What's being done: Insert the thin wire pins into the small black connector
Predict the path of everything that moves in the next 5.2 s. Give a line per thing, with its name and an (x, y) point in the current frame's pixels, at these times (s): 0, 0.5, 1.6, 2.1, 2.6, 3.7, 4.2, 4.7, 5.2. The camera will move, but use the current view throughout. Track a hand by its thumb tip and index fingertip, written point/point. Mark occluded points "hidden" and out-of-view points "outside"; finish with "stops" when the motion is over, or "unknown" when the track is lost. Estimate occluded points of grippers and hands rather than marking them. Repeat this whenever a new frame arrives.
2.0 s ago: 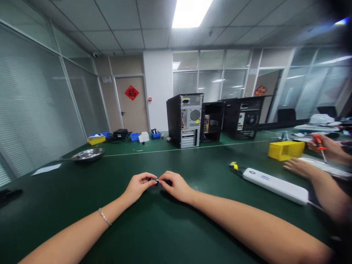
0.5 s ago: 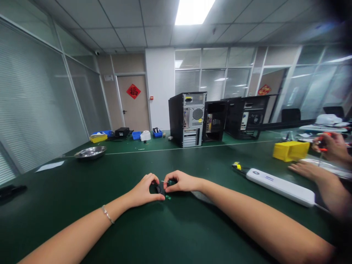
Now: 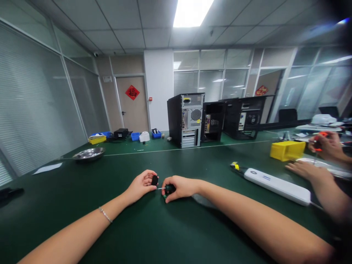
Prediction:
small green circuit board: (165, 197) (160, 183) (157, 181) (155, 178) (155, 178) hidden hidden (152, 176) (153, 178)
stubby dark-handled screwdriver: (168, 188) (167, 181) (167, 181) (166, 178) (167, 179) stops
left hand: (158, 188)/(156, 176) (162, 193)/(160, 181) (159, 182)/(157, 178) (160, 183)/(159, 175) (156, 180)/(161, 176) (154, 174)/(157, 172) (159, 182)/(162, 176) (153, 177)/(153, 169) (156, 181)/(154, 177)
right hand: (167, 204)/(164, 196) (159, 188)/(161, 180) (159, 187)/(159, 176) (162, 177)/(162, 181) (162, 179)/(162, 183) (161, 178)/(161, 183) (161, 183)/(158, 184) (162, 181)/(160, 184) (163, 181)/(161, 184)

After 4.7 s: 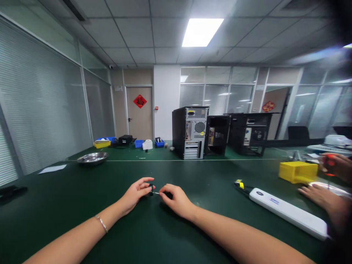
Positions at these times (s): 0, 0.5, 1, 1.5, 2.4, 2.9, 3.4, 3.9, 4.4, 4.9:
small black plastic housing: (151, 190) (151, 191) (153, 191) (156, 194) (157, 200) (157, 198) (155, 197) (156, 195) (156, 192) (155, 195)
small green circuit board: (151, 187) (152, 189) (152, 189) (156, 191) (164, 200) (168, 204) (169, 204) (166, 199) (163, 193) (159, 194)
stubby dark-handled screwdriver: (164, 194) (166, 194) (167, 193) (167, 194) (169, 191) (173, 191) (172, 196) (173, 197) (169, 190) (166, 193)
left hand: (152, 189)/(153, 180) (155, 193)/(153, 188) (155, 192)/(156, 187) (158, 196)/(158, 190) (158, 197)/(160, 196) (160, 200)/(160, 194) (157, 203)/(161, 196) (156, 203)/(162, 191) (158, 199)/(161, 187) (159, 203)/(161, 190)
right hand: (161, 194)/(159, 196) (162, 193)/(160, 196) (162, 192)/(160, 194) (162, 193)/(159, 195) (164, 189)/(162, 192) (171, 206)/(165, 198) (170, 215)/(165, 201) (173, 212)/(169, 204) (162, 200)/(163, 192) (158, 198)/(161, 191)

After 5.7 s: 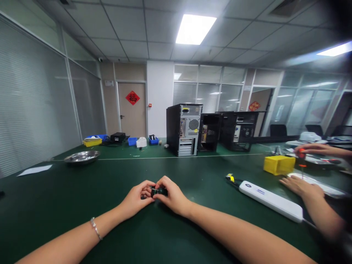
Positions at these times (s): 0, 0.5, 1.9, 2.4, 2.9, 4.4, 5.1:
left hand: (155, 200)/(157, 189) (156, 194)/(156, 188) (156, 195)/(153, 187) (156, 196)/(153, 187) (156, 195)/(154, 189) (155, 198)/(155, 193) (156, 191)/(159, 192)

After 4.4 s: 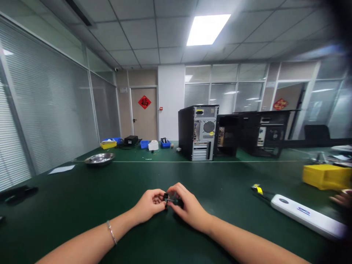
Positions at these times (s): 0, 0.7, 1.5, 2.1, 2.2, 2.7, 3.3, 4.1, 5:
small green circuit board: (167, 201) hidden hidden hidden hidden (165, 197) (163, 195) (163, 198) (168, 193)
left hand: (169, 206)/(169, 201) (170, 199)/(173, 200) (167, 192)/(169, 191) (163, 191)/(166, 189) (163, 192)/(166, 191) (166, 195)/(170, 195) (167, 199)/(169, 193) (167, 204)/(170, 197) (168, 200)/(170, 189)
right hand: (172, 203)/(168, 195) (171, 205)/(168, 198) (174, 197)/(173, 201) (171, 201)/(172, 205) (173, 196)/(176, 208) (172, 196)/(175, 202) (171, 196)/(172, 201) stops

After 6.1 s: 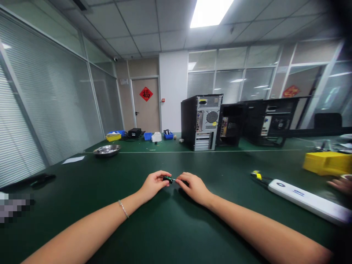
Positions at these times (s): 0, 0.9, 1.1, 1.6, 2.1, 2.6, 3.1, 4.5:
small black plastic housing: (168, 180) (169, 181) (171, 188) (171, 190) (165, 190) (164, 188) (164, 188) (171, 184)
small green circuit board: (169, 178) (169, 179) (171, 182) (174, 191) (174, 192) (173, 191) (173, 190) (173, 184)
stubby dark-handled screwdriver: (181, 181) (183, 180) (185, 179) (183, 181) (180, 189) (180, 188) (179, 186) (181, 185)
left hand: (171, 183)/(171, 177) (172, 181)/(172, 178) (173, 187)/(175, 186) (172, 186)/(178, 186) (176, 198)/(171, 189) (174, 195)/(172, 186) (173, 195)/(173, 185) (177, 191)/(173, 182)
right hand: (177, 180)/(177, 185) (177, 178)/(176, 183) (178, 178)/(177, 182) (178, 179)/(176, 183) (176, 193)/(175, 189) (176, 193)/(175, 189) (176, 193)/(175, 186) (174, 188)/(174, 183)

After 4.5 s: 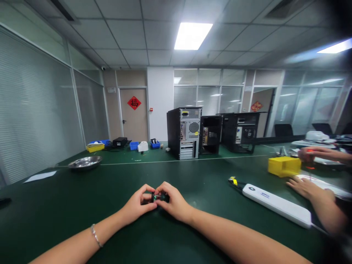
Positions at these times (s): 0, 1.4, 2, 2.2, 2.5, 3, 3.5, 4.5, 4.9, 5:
small black plastic housing: (153, 198) (149, 194) (148, 192) (148, 191) (148, 193) (150, 193) (149, 199) (146, 197) hidden hidden
stubby dark-handled screwdriver: (163, 197) hidden (238, 243) (171, 182) (181, 171) (174, 185) (171, 186) (158, 196) hidden hidden
left hand: (158, 205)/(155, 195) (152, 189)/(152, 189) unknown

